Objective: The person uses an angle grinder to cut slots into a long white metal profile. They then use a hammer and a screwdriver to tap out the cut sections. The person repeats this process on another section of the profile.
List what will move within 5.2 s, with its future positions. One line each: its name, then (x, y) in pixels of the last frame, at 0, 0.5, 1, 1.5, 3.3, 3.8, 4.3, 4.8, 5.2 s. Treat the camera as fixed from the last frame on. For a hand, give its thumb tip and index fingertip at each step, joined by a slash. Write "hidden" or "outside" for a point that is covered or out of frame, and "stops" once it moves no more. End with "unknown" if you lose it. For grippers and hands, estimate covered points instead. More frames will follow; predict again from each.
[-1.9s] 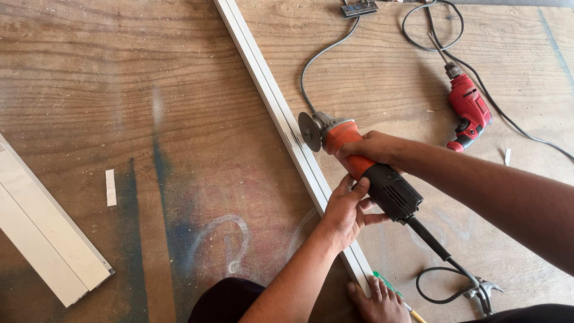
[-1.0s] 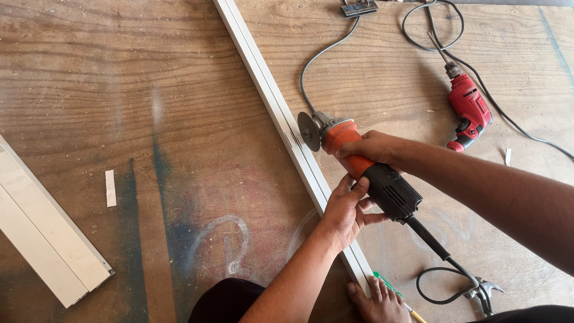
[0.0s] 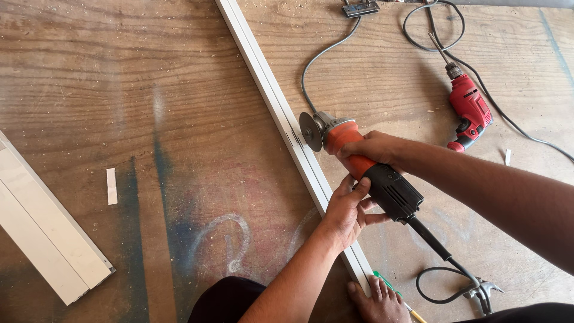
orange and black angle grinder: (361, 165) (362, 165) (362, 166) (398, 157) outside outside outside (554, 264) (539, 248)
long white metal profile: (291, 141) (291, 141) (291, 141) (297, 148) outside (330, 193) (362, 184) (383, 181) (380, 186)
long white metal profile: (300, 139) (300, 139) (300, 139) (306, 147) (324, 16) (325, 199) (363, 191) (385, 187) (382, 192)
round metal lock nut: (308, 133) (308, 133) (308, 134) (359, 103) outside outside outside (535, 192) (520, 180)
grey cutting disc: (310, 132) (311, 132) (310, 133) (361, 102) outside outside outside (539, 194) (524, 182)
left hand: (367, 177)/(366, 167) (368, 178)/(366, 167) (367, 178)/(366, 168) (358, 192)/(319, 175) (200, 83)/(183, 44) (214, 191)/(206, 154) (311, 218)/(308, 200) (330, 220)/(328, 205) (332, 220)/(327, 210)
right hand: (362, 305)/(347, 286) (363, 304)/(348, 286) (363, 304)/(348, 285) (360, 303)/(350, 286) outside outside outside (557, 251)/(529, 244) (539, 235)/(512, 235)

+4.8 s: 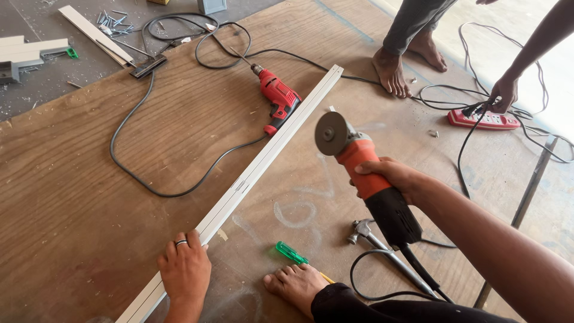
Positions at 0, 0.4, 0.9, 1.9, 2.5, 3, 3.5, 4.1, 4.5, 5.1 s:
orange and black angle grinder: (370, 179) (352, 174) (355, 174) (360, 180) (353, 175) (372, 168) (346, 168) (337, 164) (337, 170) (361, 171)
long white metal profile: (244, 190) (242, 196) (253, 200) (274, 185) (275, 183) stops
round metal lock nut: (328, 134) (311, 132) (315, 132) (313, 146) (305, 143) (330, 129) (295, 136) (285, 134) (286, 138) (354, 120)
grey cutting disc: (331, 134) (313, 131) (317, 132) (316, 145) (308, 142) (332, 129) (298, 136) (288, 133) (289, 136) (355, 122)
left hand: (204, 248)/(192, 237) (205, 246)/(192, 242) (228, 242)/(215, 237) (237, 246)/(229, 232) (239, 242)/(227, 236) (238, 240)/(226, 230) (239, 240)/(224, 228) (238, 241)/(227, 229) (239, 241)/(227, 230) (289, 202)/(268, 165)
right hand: (359, 170)/(355, 173) (340, 165)/(337, 174) (343, 166)/(340, 172) (346, 172)/(348, 171) (340, 169)/(342, 169) (359, 158)/(357, 162) (332, 161)/(334, 159) (323, 160)/(324, 156) (324, 164)/(324, 163) (364, 161)/(346, 162)

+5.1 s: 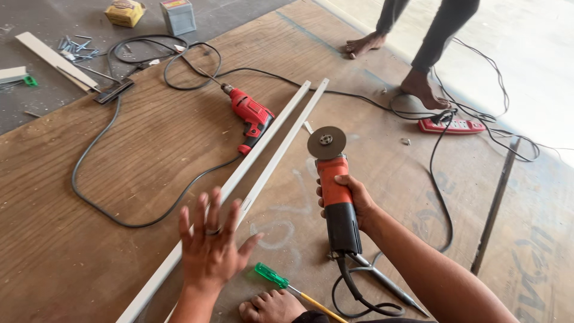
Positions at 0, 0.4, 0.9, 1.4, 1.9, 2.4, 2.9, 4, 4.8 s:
orange and black angle grinder: (336, 191) (349, 194) (312, 211) (298, 229) (292, 232) (291, 234) (292, 235) (288, 234) (276, 236)
round metal lock nut: (326, 140) (345, 144) (304, 156) (300, 174) (296, 180) (293, 181) (250, 226) stops
grey cutting disc: (326, 143) (345, 146) (303, 159) (297, 175) (295, 183) (293, 185) (297, 184) (293, 184) (281, 185)
left hand: (260, 233)/(233, 199) (314, 196)/(296, 149) (301, 214)/(277, 210) (303, 237)/(285, 216) (299, 240)/(286, 221) (298, 241)/(283, 222) (296, 243)/(284, 221) (292, 242)/(282, 220) (279, 244)/(274, 222)
right hand: (337, 181)/(322, 182) (352, 180)/(333, 182) (316, 197)/(297, 198) (303, 219)/(298, 215) (302, 184)/(314, 179) (315, 184)/(298, 182) (306, 176)/(311, 168) (304, 181)/(307, 184) (292, 225)/(290, 215)

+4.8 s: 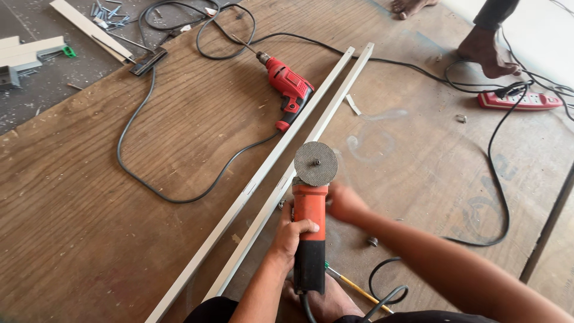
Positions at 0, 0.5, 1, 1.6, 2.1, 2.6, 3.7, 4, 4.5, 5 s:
orange and black angle grinder: (310, 217) (305, 221) (318, 228) (316, 228) (316, 226) (316, 226) (314, 226) (315, 226) (291, 196) (272, 197)
round metal lock nut: (282, 205) (304, 191) (340, 167) (320, 171) (322, 171) (320, 170) (320, 170) (320, 170) (267, 148) (234, 151)
grey cutting disc: (316, 164) (311, 167) (322, 175) (318, 175) (320, 174) (320, 174) (317, 173) (317, 173) (268, 149) (235, 151)
left hand: (314, 226)/(307, 202) (308, 217)/(299, 205) (326, 213)/(316, 207) (324, 214)/(312, 207) (324, 213)/(311, 206) (324, 213)/(311, 206) (323, 212)/(309, 205) (323, 213)/(309, 206) (291, 182)/(285, 178) (267, 177)/(261, 177)
right hand: (321, 204)/(319, 193) (324, 225)/(318, 212) (348, 178)/(341, 159) (325, 182)/(319, 164) (324, 185)/(333, 169) (326, 183)/(328, 164) (343, 177)/(330, 167) (344, 179)/(328, 169) (343, 240)/(336, 237) (328, 243)/(320, 250)

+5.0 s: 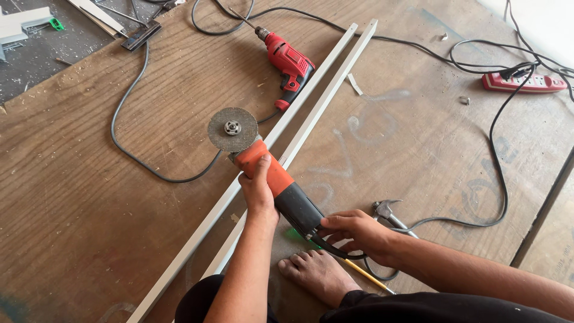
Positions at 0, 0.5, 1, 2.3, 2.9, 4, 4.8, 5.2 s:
orange and black angle grinder: (270, 177) (282, 180) (295, 186) (301, 209) (300, 208) (307, 215) (305, 212) (308, 205)
round metal lock nut: (232, 127) (248, 131) (273, 132) hidden (297, 145) hidden hidden hidden
grey cutting disc: (232, 130) (248, 133) (272, 134) (286, 141) (296, 147) (295, 154) (289, 148) (293, 140)
left hand: (264, 156)/(258, 157) (279, 161)/(269, 160) (287, 167)/(274, 158) (293, 174)/(287, 156) (289, 176)/(287, 155) (302, 183)/(299, 165) (298, 175)/(291, 165) (298, 168)/(293, 157)
right hand: (324, 222)/(316, 230) (314, 224)/(327, 206) (308, 240)/(316, 215) (275, 147)/(270, 119) (353, 140)/(329, 141) (281, 159)/(277, 135) (282, 164)/(269, 143) (284, 158)/(272, 133)

